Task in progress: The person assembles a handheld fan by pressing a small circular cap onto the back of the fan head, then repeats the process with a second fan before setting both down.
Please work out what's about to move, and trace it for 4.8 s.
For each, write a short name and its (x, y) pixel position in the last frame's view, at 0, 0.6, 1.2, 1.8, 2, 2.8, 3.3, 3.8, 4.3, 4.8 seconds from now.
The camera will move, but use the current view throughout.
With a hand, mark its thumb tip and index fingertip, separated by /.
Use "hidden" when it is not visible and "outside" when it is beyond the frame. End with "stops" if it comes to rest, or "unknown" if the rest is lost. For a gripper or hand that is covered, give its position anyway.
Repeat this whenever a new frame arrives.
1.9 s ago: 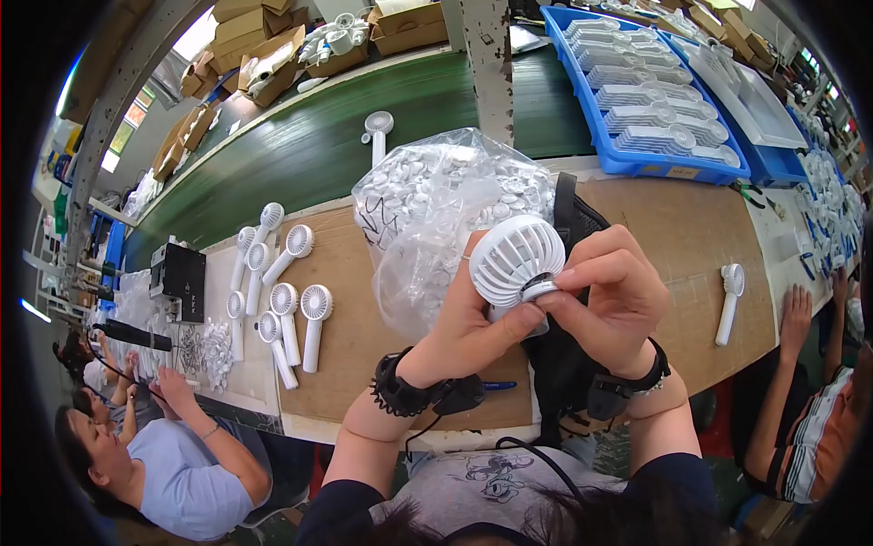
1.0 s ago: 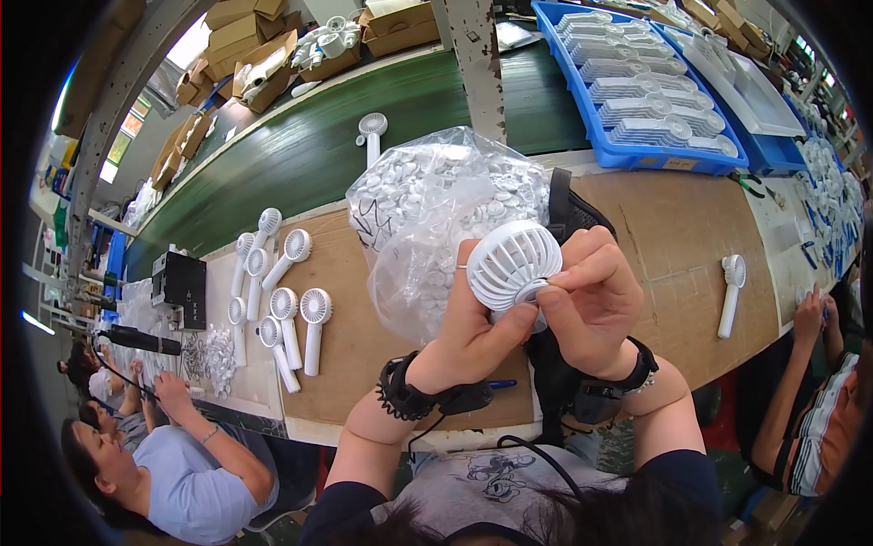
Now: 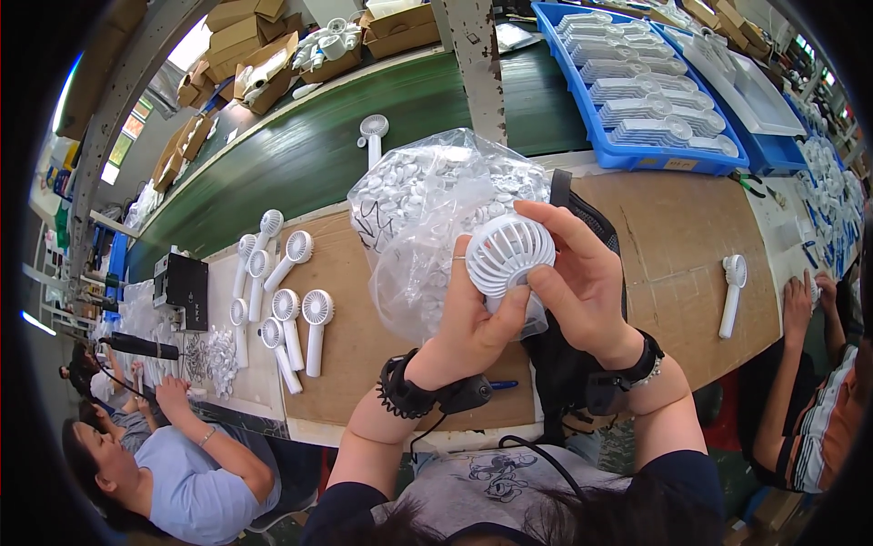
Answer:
white handheld fan: (507, 270) (506, 271) (506, 259) (506, 259) (506, 260) (494, 276) (502, 266) (504, 263) (501, 268) (507, 302)
small round white cap: (524, 278) (522, 250) (522, 255) (530, 255) (531, 257) (503, 248) (517, 257) (520, 263) (506, 285) (522, 286)
left hand: (524, 291)/(504, 242) (515, 267)/(520, 228) (512, 268)/(496, 232) (519, 276)/(503, 233) (519, 277)/(497, 227) (514, 284)/(506, 225) (516, 277)/(501, 229) (513, 275)/(494, 232) (518, 293)/(490, 238) (528, 349)/(487, 270)
right hand: (531, 277)/(525, 206) (538, 251)/(524, 191) (525, 262)/(516, 195) (523, 267)/(515, 194) (518, 268)/(513, 199) (546, 265)/(517, 191) (530, 261)/(514, 194) (532, 262)/(518, 195) (521, 283)/(514, 214) (511, 326)/(512, 251)

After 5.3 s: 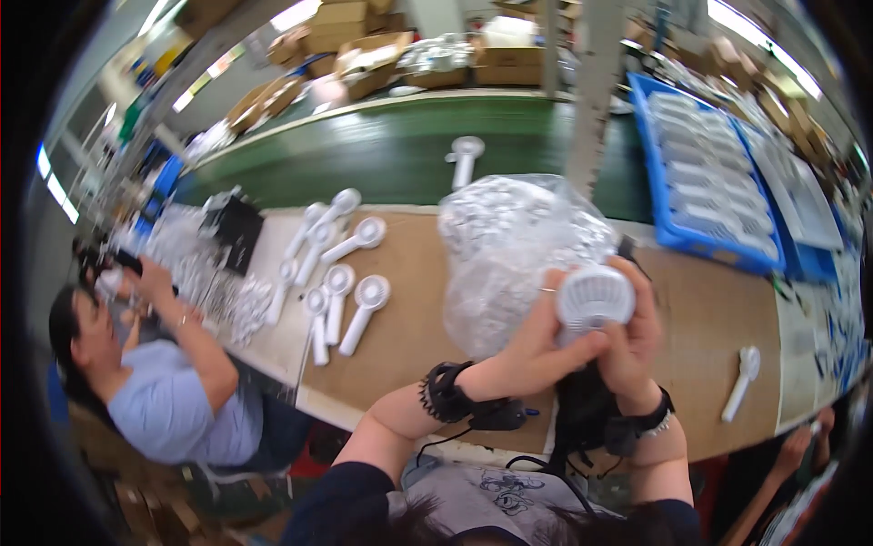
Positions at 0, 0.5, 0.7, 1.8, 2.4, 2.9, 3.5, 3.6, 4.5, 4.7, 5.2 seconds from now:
white handheld fan: (592, 308) (394, 230) (287, 299) (302, 322) stops
white handheld fan: (742, 381) (742, 381) (742, 381) (699, 326) (570, 295) (594, 286) (591, 302) (589, 294) (578, 279) stops
small round white cap: hidden hidden hidden (731, 288) (620, 278) (651, 263) hidden hidden hidden hidden hidden
left hand: (603, 339)/(588, 286) (403, 281)/(382, 252) (298, 323)/(284, 301) (496, 359)/(521, 312) (585, 307)/(582, 259) (587, 294)/(594, 253) (596, 323)/(614, 299) (592, 311)/(605, 288) (577, 296)/(594, 271) (576, 293)/(594, 269) (568, 284)/(587, 270)
right hand: (601, 322)/(614, 263) (707, 305)/(704, 236) (733, 340)/(739, 275) (708, 349)/(706, 304) (635, 305)/(651, 255) (636, 272)/(651, 242) (633, 270)/(636, 240) (633, 268)/(636, 238) (620, 268)/(624, 237) (617, 270)/(622, 238) unknown

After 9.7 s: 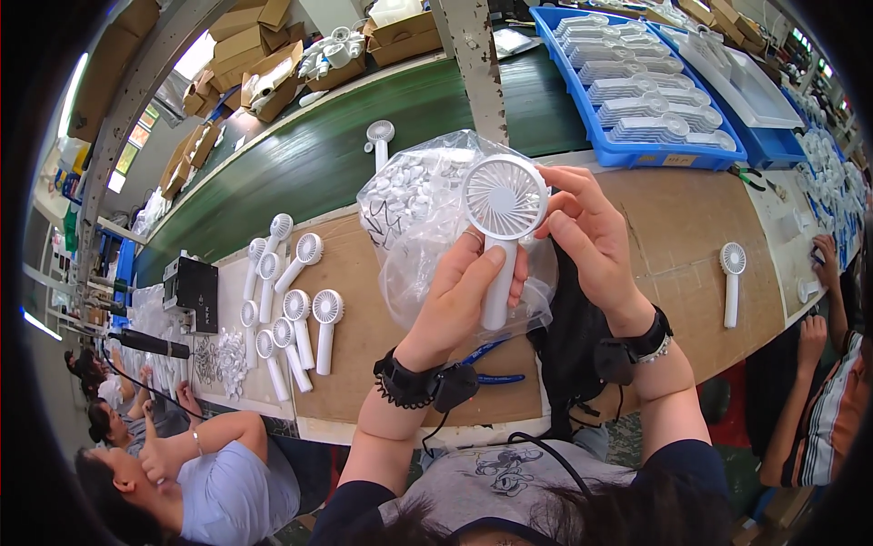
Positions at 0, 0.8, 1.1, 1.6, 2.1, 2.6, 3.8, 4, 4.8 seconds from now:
white handheld fan: (501, 239) (507, 238) (507, 240) (506, 241) (503, 259) (496, 257) (486, 247) stops
small round white cap: hidden hidden hidden hidden (557, 224) (549, 245) (543, 269) (542, 272) (543, 282)
left hand: (499, 250)/(518, 227) (503, 256)/(525, 229) (503, 255)/(524, 230) (507, 258)/(524, 225) (507, 265)/(500, 212) (483, 238)/(499, 205) (517, 261)/(486, 212) stops
right hand: (555, 217)/(537, 170) (557, 213)/(538, 169) (557, 214)/(538, 169) (558, 216)/(539, 169) (544, 235)/(535, 189) (537, 258)/(530, 226) (524, 290)/(542, 249) (524, 291)/(542, 251) (529, 294)/(540, 263)

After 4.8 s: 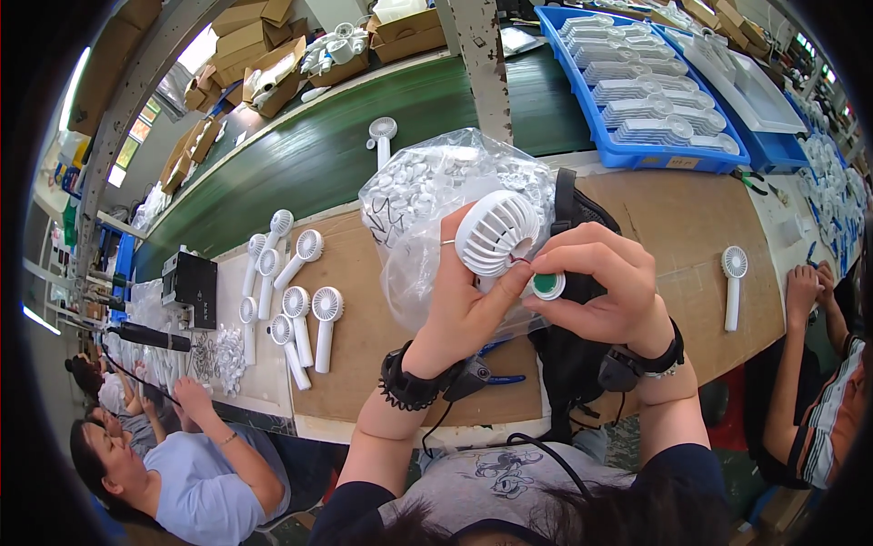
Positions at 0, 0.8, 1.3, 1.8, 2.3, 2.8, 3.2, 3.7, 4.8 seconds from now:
white handheld fan: (494, 251) (500, 250) (500, 252) (510, 253) (512, 253) (521, 244) (525, 246) (526, 247) (519, 244)
small round white cap: (547, 284) (544, 292) (549, 291) (547, 292) (554, 292) (567, 286) stops
left hand: (524, 266)/(487, 207) (531, 272)/(495, 204) (529, 275)/(500, 211) (528, 274)/(505, 211) (535, 278)/(507, 209) (544, 274)/(515, 198) (549, 275)/(524, 202) (550, 275)/(523, 205) (542, 269)/(521, 200)
right hand: (533, 295)/(545, 264) (535, 289)/(543, 276) (545, 294)/(553, 283) (542, 293)/(555, 288) (548, 291)/(555, 288) (546, 287)/(571, 278) (541, 291)/(574, 290) stops

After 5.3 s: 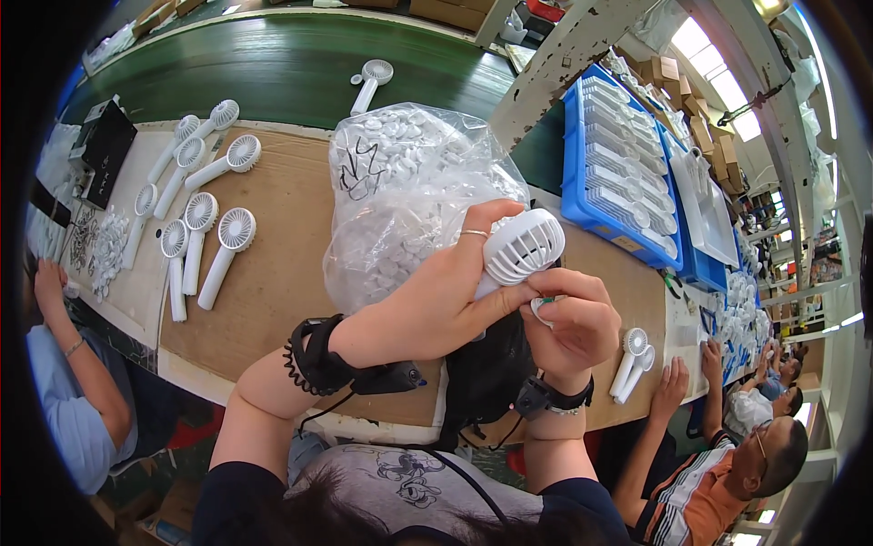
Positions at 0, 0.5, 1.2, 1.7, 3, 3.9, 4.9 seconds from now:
white handheld fan: (514, 259) (511, 253) (515, 265) (518, 270) (514, 272) (508, 281) (515, 286)
left hand: (524, 292)/(518, 208) (493, 294)/(513, 198) (505, 305)/(514, 205) (509, 308)/(523, 203) (524, 311)/(521, 244) (509, 316)/(509, 256) (510, 313)/(511, 260)
right hand: (519, 303)/(547, 303) (523, 292)/(547, 289) (543, 311)/(553, 297) (533, 315)/(565, 295) (525, 299)/(550, 289) (521, 306)/(548, 306) (532, 315)/(546, 268)

